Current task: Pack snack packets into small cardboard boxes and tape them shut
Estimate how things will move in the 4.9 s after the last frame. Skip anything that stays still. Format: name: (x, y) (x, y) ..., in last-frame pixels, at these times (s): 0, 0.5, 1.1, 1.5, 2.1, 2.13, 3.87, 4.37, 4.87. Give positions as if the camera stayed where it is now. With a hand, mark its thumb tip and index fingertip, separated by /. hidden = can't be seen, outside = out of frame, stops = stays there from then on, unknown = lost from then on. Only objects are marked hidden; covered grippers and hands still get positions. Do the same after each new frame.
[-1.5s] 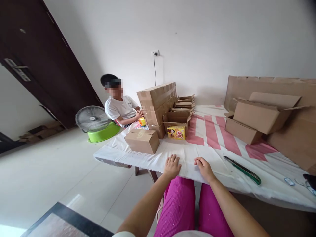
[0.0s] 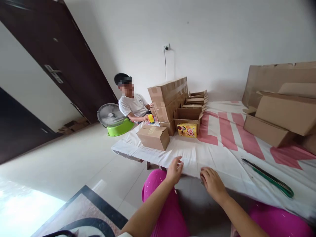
small taped cardboard box: (154, 137) (161, 138) (225, 152) (223, 153) (223, 154) (223, 154) (216, 148) stops
left hand: (181, 162)/(181, 157) (149, 130)/(148, 130) (196, 147)/(201, 143) (195, 149)/(198, 144) (197, 150)/(196, 149) (197, 150)/(196, 150) (209, 166)/(211, 166) stops
right hand: (203, 175)/(200, 176) (200, 175)/(199, 170) (243, 154)/(245, 149) (241, 153)/(242, 151) (242, 155)/(244, 155) (242, 155)/(244, 155) outside outside outside

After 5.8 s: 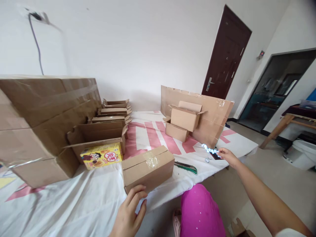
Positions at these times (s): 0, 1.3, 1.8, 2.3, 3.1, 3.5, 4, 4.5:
green utility knife: (185, 167) (185, 167) (185, 167) (185, 167) (185, 167) (185, 167) (183, 149) (142, 157)
strip of blue-and-white labels: (210, 149) (50, 221) hidden hidden outside stops
left hand: (144, 200)/(147, 198) (65, 192)/(68, 193) unknown
right hand: (214, 153)/(218, 153) (136, 220)/(141, 214) unknown

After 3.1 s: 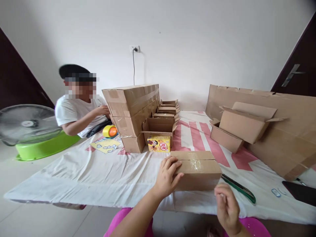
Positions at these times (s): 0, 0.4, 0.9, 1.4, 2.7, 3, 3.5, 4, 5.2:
green utility knife: (239, 188) (239, 188) (235, 162) (188, 156) (185, 157) (201, 159) (201, 162) (213, 165) (193, 199)
left hand: (182, 173)/(183, 163) (182, 174)/(183, 165) (181, 172)/(181, 164) (181, 173)/(181, 165) (181, 173)/(181, 165) (181, 172)/(181, 165) (181, 172)/(182, 165) (181, 172)/(182, 165) (178, 171)/(175, 160)
right hand: (217, 196)/(214, 193) (225, 176)/(224, 171) (235, 165)/(233, 157) (189, 159)/(179, 156) (186, 161)/(178, 156) (204, 159)/(194, 157) (208, 159)/(195, 157) (218, 160)/(206, 159) (216, 164)/(214, 161)

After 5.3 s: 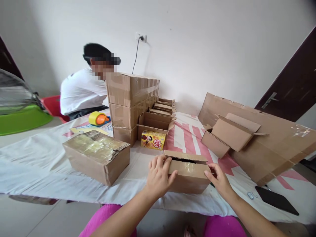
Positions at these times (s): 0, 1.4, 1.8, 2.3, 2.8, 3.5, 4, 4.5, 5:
left hand: (176, 170)/(172, 159) (185, 182)/(180, 163) stops
right hand: (206, 170)/(206, 167) (192, 168)/(188, 164) (192, 164)/(188, 164) (200, 173)/(194, 172) (196, 171)/(196, 175) (191, 169)/(192, 174) stops

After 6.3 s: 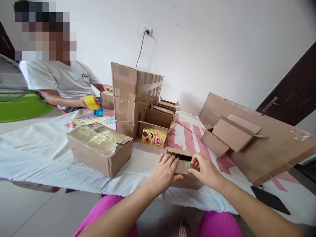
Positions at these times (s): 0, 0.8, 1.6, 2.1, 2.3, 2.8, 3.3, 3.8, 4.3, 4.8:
small taped cardboard box: (186, 169) (186, 169) (191, 169) (188, 168) (187, 168) (186, 167) (186, 168) (190, 168) (193, 186) (193, 184)
left hand: (185, 177)/(180, 160) (185, 179)/(182, 159) (184, 178)/(184, 161) (183, 176)/(181, 159) (182, 176)/(180, 159) (182, 176)/(180, 159) (182, 176)/(181, 160) (186, 185)/(186, 168) (193, 235)/(188, 210) (189, 209)/(192, 191)
right hand: (193, 165)/(194, 163) (192, 166)/(187, 165) (219, 160)/(214, 162) (209, 168)/(205, 172) (205, 166)/(199, 168) (191, 165)/(189, 168) (190, 164)/(189, 166) (204, 153)/(202, 154) (199, 165)/(196, 166) (200, 172)/(197, 171)

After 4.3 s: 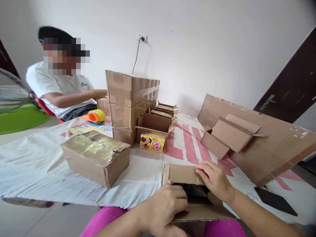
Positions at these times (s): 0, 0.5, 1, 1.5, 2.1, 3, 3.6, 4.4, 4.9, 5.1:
small taped cardboard box: (194, 192) (193, 190) (192, 190) (192, 189) (192, 189) (192, 188) (192, 187) (192, 186) stops
left hand: outside/(189, 220) (190, 219)/(193, 198) (189, 219)/(189, 202) (192, 219)/(187, 204) (192, 221)/(185, 204) (191, 217)/(183, 201) (191, 219)/(183, 203) (191, 217)/(183, 202) (191, 215)/(182, 200) (191, 214)/(182, 199)
right hand: (199, 169)/(196, 171) (200, 176)/(197, 175) (200, 176)/(197, 175) (197, 171)/(195, 173) (196, 169)/(194, 170) (197, 167)/(192, 165) (196, 169)/(194, 172) (196, 169)/(196, 170) (197, 165)/(195, 167) (195, 164)/(193, 165)

